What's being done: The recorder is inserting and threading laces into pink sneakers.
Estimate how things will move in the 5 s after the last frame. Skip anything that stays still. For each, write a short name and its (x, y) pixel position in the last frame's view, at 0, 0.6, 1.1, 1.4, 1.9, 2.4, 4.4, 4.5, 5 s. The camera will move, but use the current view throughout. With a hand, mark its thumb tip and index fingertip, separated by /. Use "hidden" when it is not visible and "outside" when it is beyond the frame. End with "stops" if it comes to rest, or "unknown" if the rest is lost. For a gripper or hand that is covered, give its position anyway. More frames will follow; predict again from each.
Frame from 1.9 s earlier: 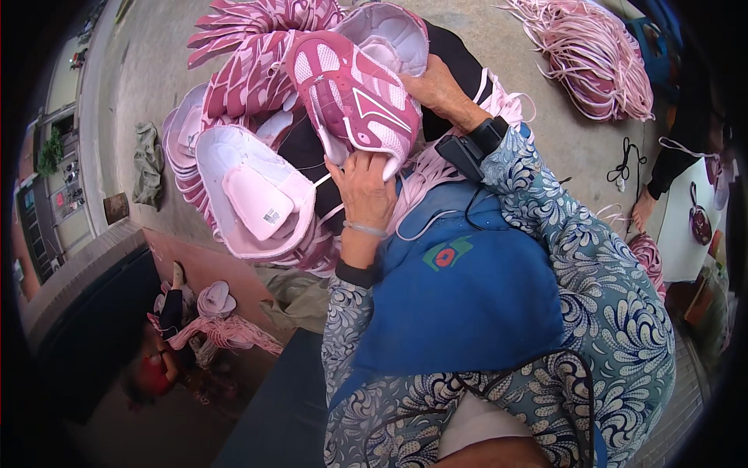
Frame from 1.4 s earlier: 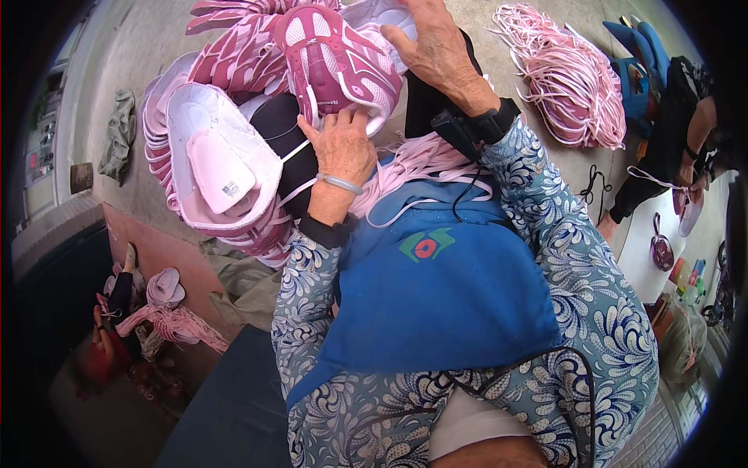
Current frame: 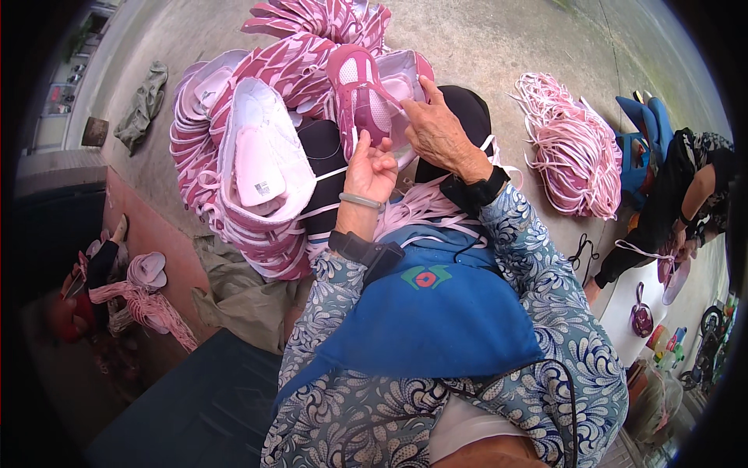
pink Reebok sneaker upper: (361, 99) (366, 101) (377, 114) (381, 112) (383, 109) (390, 115) (396, 122) stops
pink shoelace: hidden hidden hidden hidden hidden hidden (592, 114) (594, 112) (321, 179)
left hand: (363, 129)/(376, 138) (379, 141)/(398, 148) (374, 136)/(397, 145) (365, 137)/(388, 140) (374, 135)/(392, 137) (394, 133)/(404, 140) (141, 248)/(158, 262) (153, 241)/(170, 256) (275, 161)/(351, 145)
right hand: (413, 121)/(412, 111) (404, 124)/(402, 102) (407, 121)/(417, 97) (414, 126)/(429, 111) (410, 124)/(419, 110) (420, 136)/(429, 134) (612, 60)/(611, 59) (606, 60)/(604, 58) (341, 202)/(336, 192)

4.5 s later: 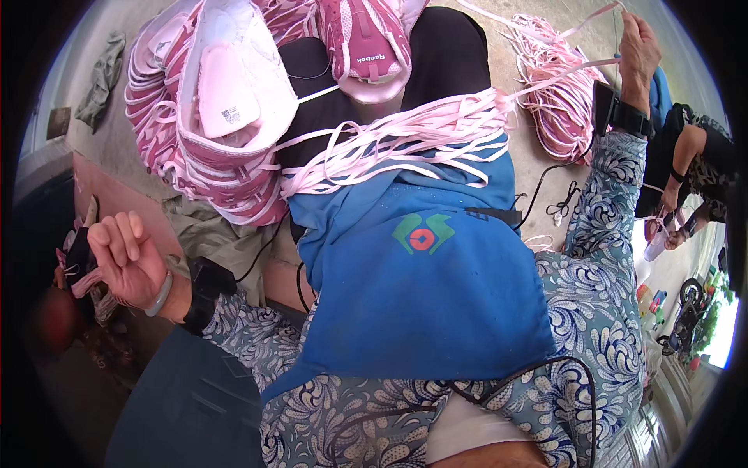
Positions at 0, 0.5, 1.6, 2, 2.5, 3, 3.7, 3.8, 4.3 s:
pink Reebok sneaker upper: (366, 42) (366, 42) (366, 42) (366, 42) (366, 42) (344, 37) (348, 37) (348, 37) (345, 43)
pink shoelace: (605, 58) (256, 126) (214, 247) (353, 149) (321, 157) (330, 96) (385, 63) stops
left hand: (91, 245)/(113, 255) (195, 114)/(299, 75) (84, 312)/(92, 292) (353, 164)/(365, 157) (235, 136)/(275, 110) (271, 81)/(307, 83) (265, 85)/(271, 69) (307, 99)/(317, 88) (333, 57)/(303, 33)
right hand: (626, 12)/(622, 9) (284, 156)/(279, 142) outside (333, 143)/(347, 157) (354, 173)/(349, 166) (364, 56)/(383, 31) (447, 20)/(428, 20) (465, 24)/(453, 17) (459, 83)/(450, 71)

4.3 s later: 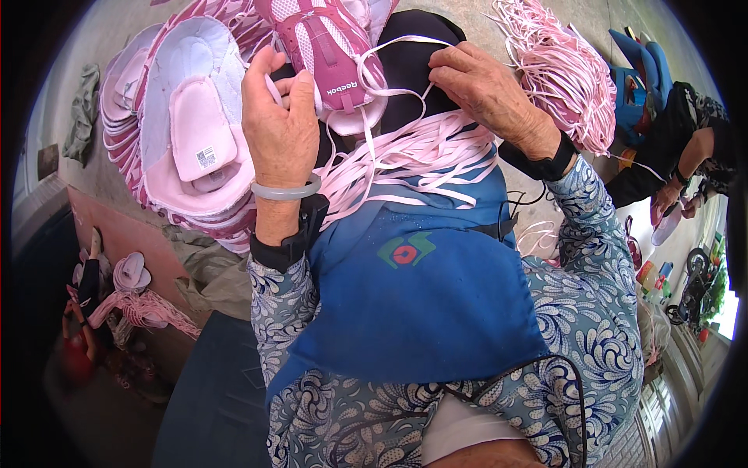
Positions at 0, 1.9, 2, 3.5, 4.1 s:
pink Reebok sneaker upper: (327, 56) (340, 46) (340, 46) (340, 49) (324, 36)
pink shoelace: (372, 77) (379, 64) (380, 65) (317, 30) (328, 23)
left hand: (317, 73)/(283, 50) (309, 1)/(330, 2) outside/(330, 1) (240, 10)/outside (322, 38)/(320, 33)
right hand: (448, 84)/(438, 73) (358, 24)/(363, 18) (358, 24)/(364, 19) (351, 33)/(352, 23) (362, 24)/(360, 17)

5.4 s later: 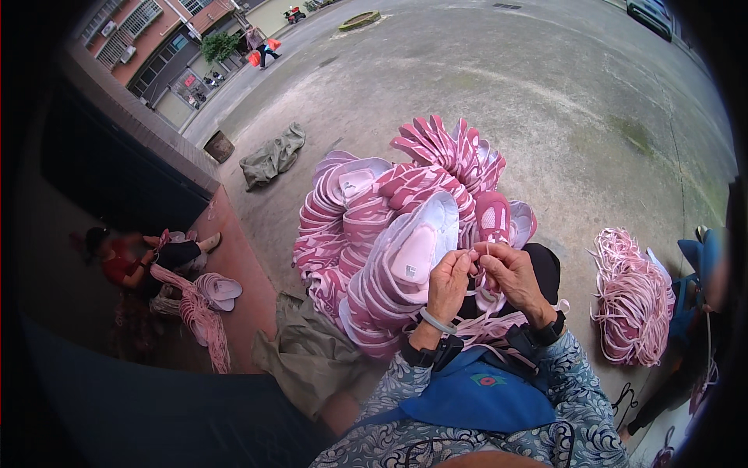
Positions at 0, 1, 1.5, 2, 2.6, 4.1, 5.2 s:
pink shoelace: (477, 254) (484, 259) (355, 214) (419, 228) (494, 245) (520, 295) (485, 238)
left hand: (465, 255)/(475, 255) (484, 266)/(490, 268) (195, 214)/(199, 214) unknown
right hand: (486, 257)/(477, 250) (489, 248)/(489, 243) (495, 251)/(505, 235) (489, 255)/(499, 247) (509, 255)/(511, 240) unknown

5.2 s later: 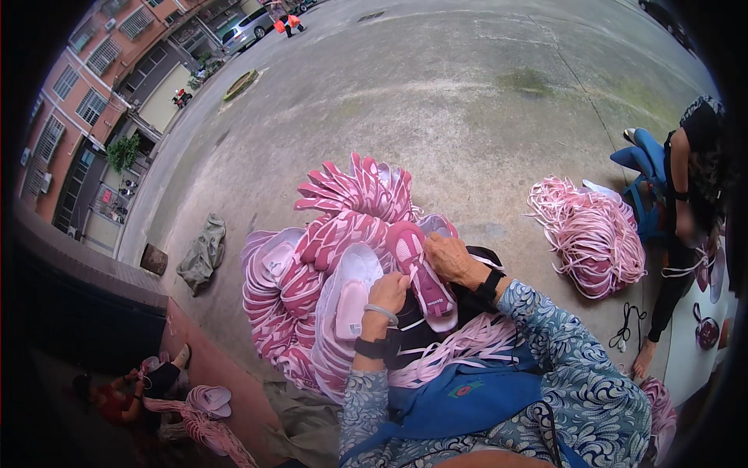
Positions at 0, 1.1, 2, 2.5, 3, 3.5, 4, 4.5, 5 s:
pink shoelace: (414, 263) (397, 278) (414, 266) (413, 265) (415, 264) (414, 262) (414, 262) (420, 258) (418, 254)
left hand: (406, 274)/(402, 281) (405, 292)/(412, 292) (401, 286)/(401, 286) (399, 275)/(400, 275) (400, 268)/(394, 267) (402, 260)/(395, 258) (401, 264)/(399, 260) (408, 255)/(407, 257) (410, 255)/(407, 256)
right hand: (430, 250)/(433, 247) (422, 273)/(411, 271) (435, 254)/(433, 251) (430, 253)/(429, 248) (431, 252)/(434, 248) (424, 249)/(427, 241) (432, 248)/(442, 248) (435, 256)/(444, 249) (435, 261)/(436, 250)

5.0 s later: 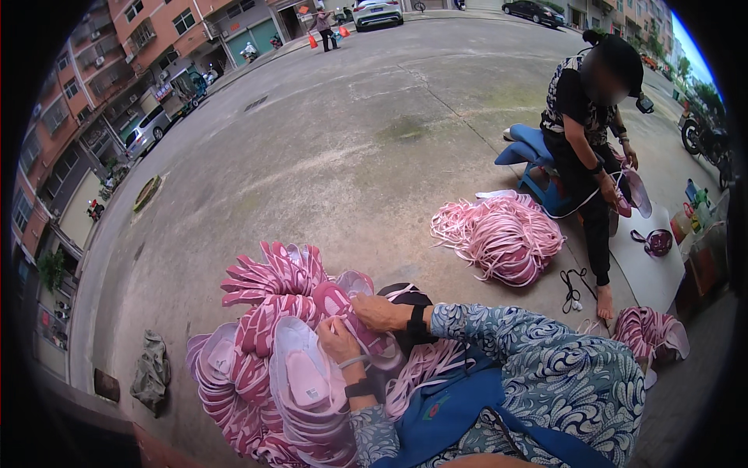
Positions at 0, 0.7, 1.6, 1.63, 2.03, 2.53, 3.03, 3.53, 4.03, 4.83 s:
pink Reebok sneaker upper: (355, 324) (352, 311) (350, 306) (350, 306) (350, 304) (347, 307) (346, 311) (346, 314) (348, 306) (362, 316)
left hand: (337, 317)/(335, 319) (362, 310)/(354, 317) (363, 309)/(358, 313) (363, 310)/(358, 313) (362, 309)/(356, 310) (355, 315)/(349, 313) (352, 329)/(332, 313) (346, 330)/(327, 317) (348, 327)/(331, 316) (344, 315)/(336, 305)
right hand: (363, 315)/(359, 304) (372, 316)/(363, 303) (371, 317)/(367, 312) (371, 317)/(368, 311) (371, 316)/(366, 307) (360, 314)/(355, 307) (357, 316)/(355, 312) (354, 320)/(348, 314) (353, 338)/(348, 332) (352, 309)/(356, 304)

